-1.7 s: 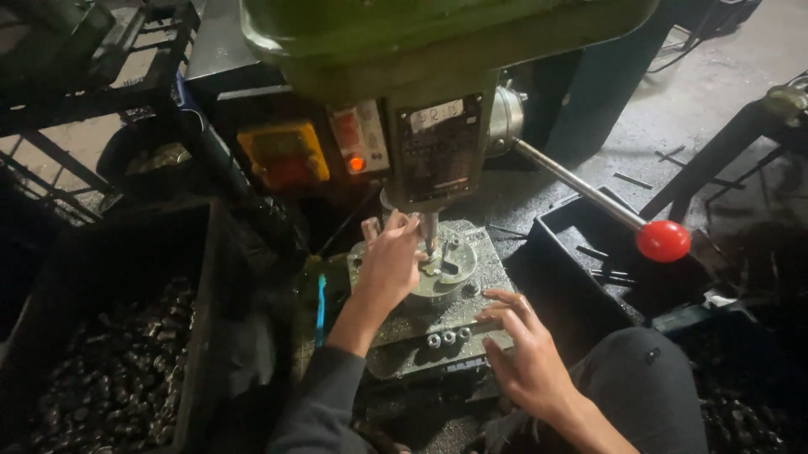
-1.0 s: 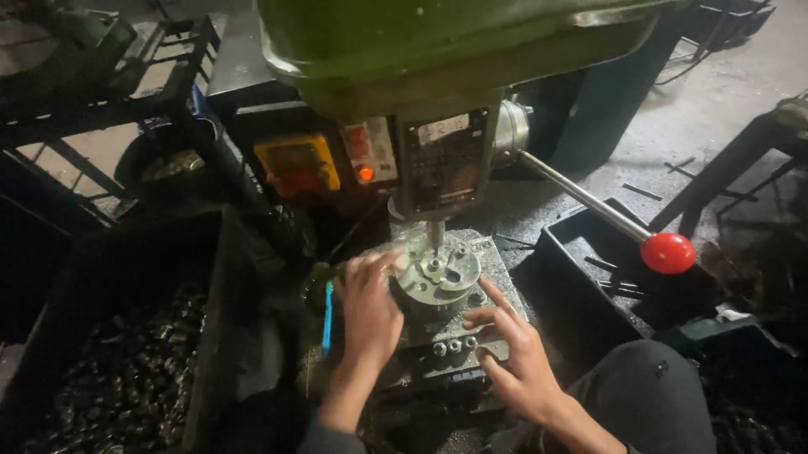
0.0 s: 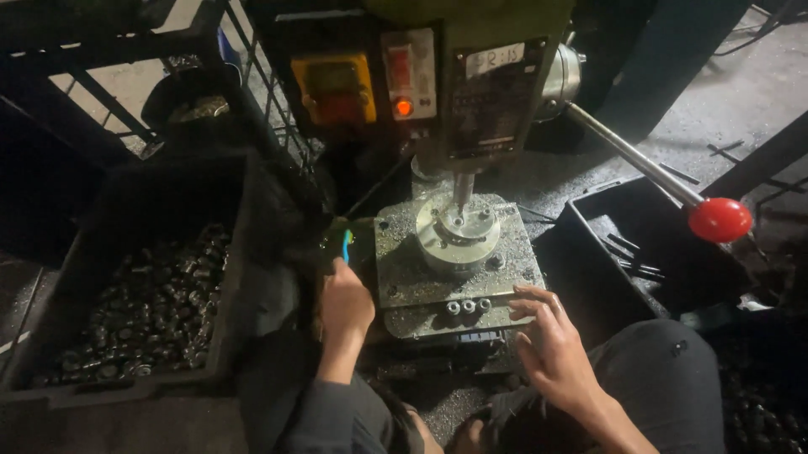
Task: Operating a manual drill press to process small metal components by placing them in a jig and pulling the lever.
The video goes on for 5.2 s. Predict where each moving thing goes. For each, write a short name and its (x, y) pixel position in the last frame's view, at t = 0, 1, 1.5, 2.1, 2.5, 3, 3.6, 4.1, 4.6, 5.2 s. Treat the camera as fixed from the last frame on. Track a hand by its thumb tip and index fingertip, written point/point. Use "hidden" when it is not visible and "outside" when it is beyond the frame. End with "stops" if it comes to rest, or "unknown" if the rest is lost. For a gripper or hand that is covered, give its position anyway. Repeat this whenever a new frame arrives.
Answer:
blue toothbrush: (345, 256) (397, 244) (448, 248) (449, 253) (358, 248) (347, 251) (346, 246) (345, 244) (347, 244) (345, 254)
drill press feed lever with red knob: (640, 159) (640, 156) (638, 150) (634, 137) (612, 157) (561, 156) stops
left hand: (343, 283)/(348, 270) (397, 289)/(394, 250) (437, 284)/(441, 252) (446, 293)/(449, 247) (359, 285)/(352, 249) (348, 292)/(333, 247) (360, 260)/(326, 240) (368, 260)/(337, 239) (365, 262)/(339, 240) (363, 254)/(345, 235)
right hand: (520, 337)/(510, 310) outside unknown

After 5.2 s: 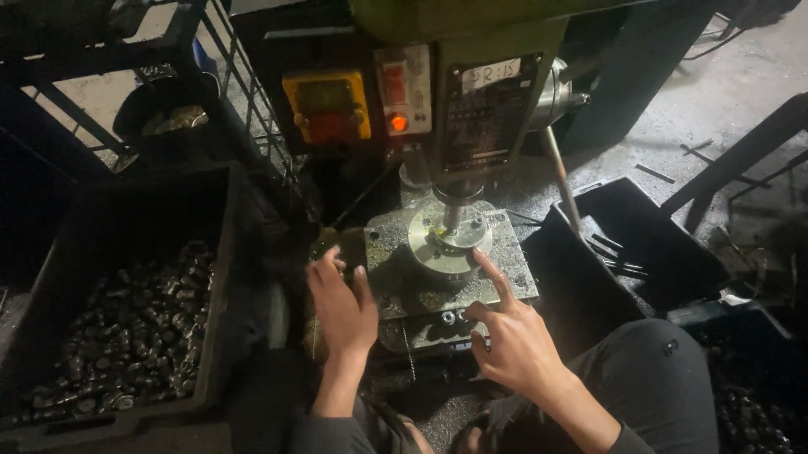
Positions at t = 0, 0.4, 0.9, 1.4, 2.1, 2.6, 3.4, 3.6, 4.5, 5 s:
swivelling metal jig cover plate: (460, 231) (460, 231) (460, 231) (460, 231) (462, 233) (462, 231) (458, 232) (458, 232) (474, 239) (480, 239)
small metal component: hidden hidden hidden hidden hidden hidden hidden hidden (445, 233) (438, 268)
small metal component: hidden hidden hidden hidden (171, 329) (362, 354) (358, 316) hidden hidden hidden
left hand: (355, 269)/(336, 250) (157, 314)/(141, 314) (154, 352)/(156, 362) (163, 353)/(161, 348) (201, 340)/(180, 320) (369, 327)/(379, 314) (362, 330)/(374, 297) (398, 273)/(420, 243) (459, 236)/(448, 228) (451, 267)/(441, 260)
right hand: (477, 337)/(469, 328) (482, 338)/(476, 335) (474, 339)/(469, 336) (470, 343)/(466, 334) (486, 261)/(466, 219) (483, 258)/(453, 218) (511, 242)/(527, 205) (515, 294)/(487, 267) (479, 304)/(492, 276) (531, 352)/(527, 328)

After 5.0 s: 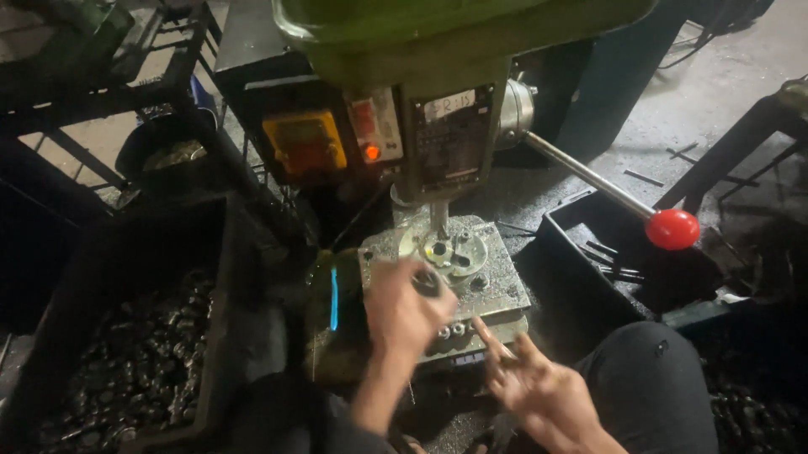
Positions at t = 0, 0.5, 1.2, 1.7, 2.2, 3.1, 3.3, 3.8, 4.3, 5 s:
swivelling metal jig cover plate: (463, 253) (463, 253) (463, 253) (463, 253) (463, 253) (463, 253) (465, 249) (450, 246) stops
small metal component: hidden hidden (389, 263) (425, 239) (432, 245) (432, 246) (433, 244) hidden hidden hidden
left hand: (439, 281)/(429, 274) (620, 355)/(624, 331) (407, 267)/(385, 230) (438, 248)/(428, 224) (436, 250)/(434, 223) (422, 249)/(434, 217) (430, 247)/(437, 223) (364, 322)/(360, 303) (359, 308)/(319, 301) (330, 308)/(342, 310)
right hand: (522, 360)/(517, 337) (560, 452)/(553, 426) (501, 249)/(520, 206) (518, 322)/(507, 305) (503, 297)/(495, 283) (500, 307)/(488, 286) (502, 313)/(482, 289) (496, 323)/(476, 301) (500, 328)/(484, 315) (497, 359)/(482, 348)

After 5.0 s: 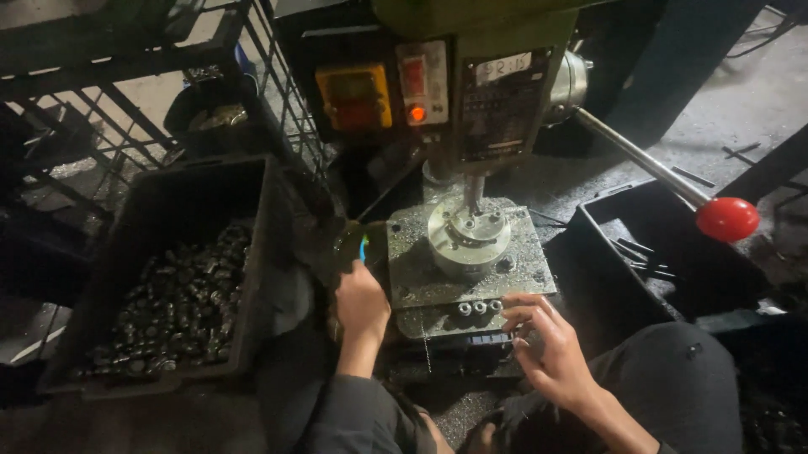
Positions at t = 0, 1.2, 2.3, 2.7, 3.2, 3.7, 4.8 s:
blue toothbrush: (362, 256) (351, 252) (455, 256) (370, 238) (358, 253) (357, 259) (358, 248)
drill press feed lever with red knob: (648, 161) (648, 161) (641, 121) (625, 143) (611, 153) (575, 157) (575, 157)
left hand: (357, 275)/(368, 278) (350, 296)/(340, 261) (450, 298)/(447, 258) (374, 293)/(371, 251) (346, 283)/(342, 254) (362, 279)/(334, 261) (380, 274)/(368, 252)
right hand: (519, 339)/(505, 327) (697, 199)/(685, 191) (777, 215)/(777, 168) (697, 262)/(707, 214) (637, 258)/(650, 235) (525, 308)/(517, 310) (501, 318)/(485, 319)

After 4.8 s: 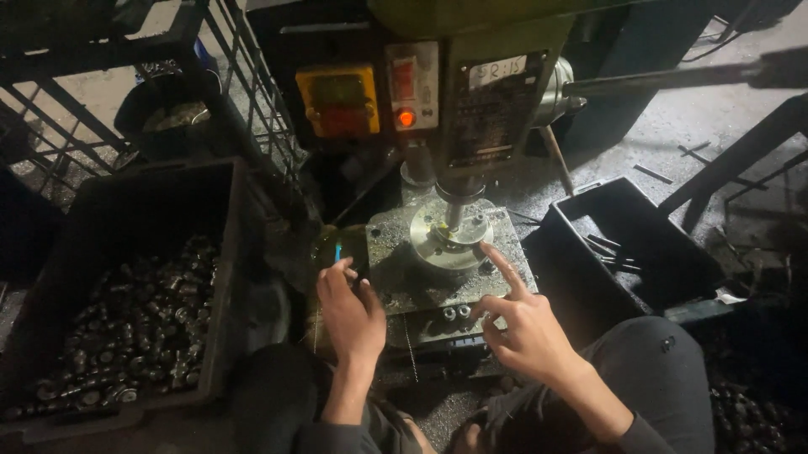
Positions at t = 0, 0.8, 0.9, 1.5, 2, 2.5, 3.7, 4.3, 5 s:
blue toothbrush: (338, 257) (334, 274) stops
thin spiral metal shaving: (412, 354) (412, 354) (412, 354) (412, 354) (428, 332) (406, 291) hidden hidden hidden
left hand: (363, 284)/(350, 262) (146, 352)/(116, 338) (125, 378)/(118, 386) (152, 366)/(118, 373) (133, 366)/(118, 379) (136, 363)/(133, 374) (368, 341)/(378, 330) (377, 346)/(384, 328) (411, 241)/(432, 214)
right hand: (490, 326)/(474, 328) (489, 320)/(477, 325) (488, 321)/(476, 324) (433, 362)/(428, 367) (438, 364)/(431, 370) (425, 335)/(416, 339) (493, 264)/(476, 229) (484, 277)/(447, 235) (494, 310)/(487, 276)

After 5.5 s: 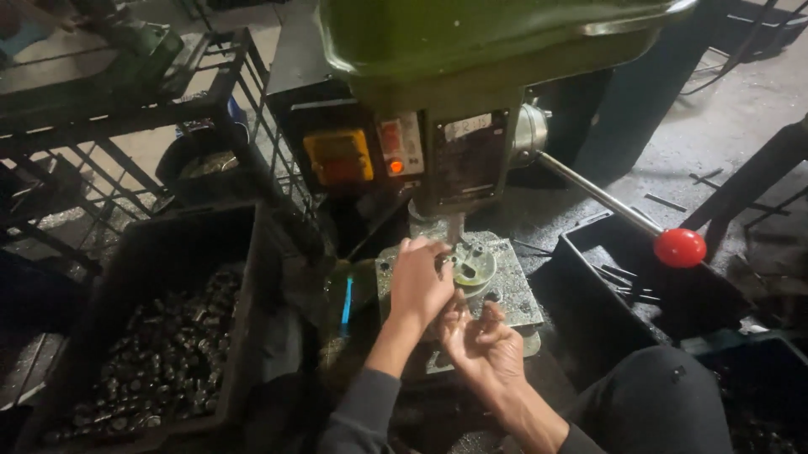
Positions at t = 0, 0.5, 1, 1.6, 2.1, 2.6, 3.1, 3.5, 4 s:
small metal component: (443, 262) (443, 253) (578, 349) hidden hidden hidden hidden hidden hidden
small metal component: hidden hidden hidden (436, 354) (393, 357) (407, 284) (446, 251) (451, 253) (452, 256)
left hand: (441, 266)/(448, 252) (452, 259)/(447, 255) (590, 357)/(593, 346) (433, 371)/(445, 324) (394, 368)/(392, 328) (413, 298)/(388, 246) (446, 262)/(443, 222) (445, 257)/(443, 221) (432, 253)/(447, 228)
right hand: (480, 341)/(500, 316) (465, 323)/(479, 296) (556, 422)/(526, 386) (472, 309)/(453, 267) (452, 300)/(457, 252) (492, 326)/(494, 314) (521, 355)/(519, 333) (524, 355)/(519, 331) (514, 330)/(505, 313)

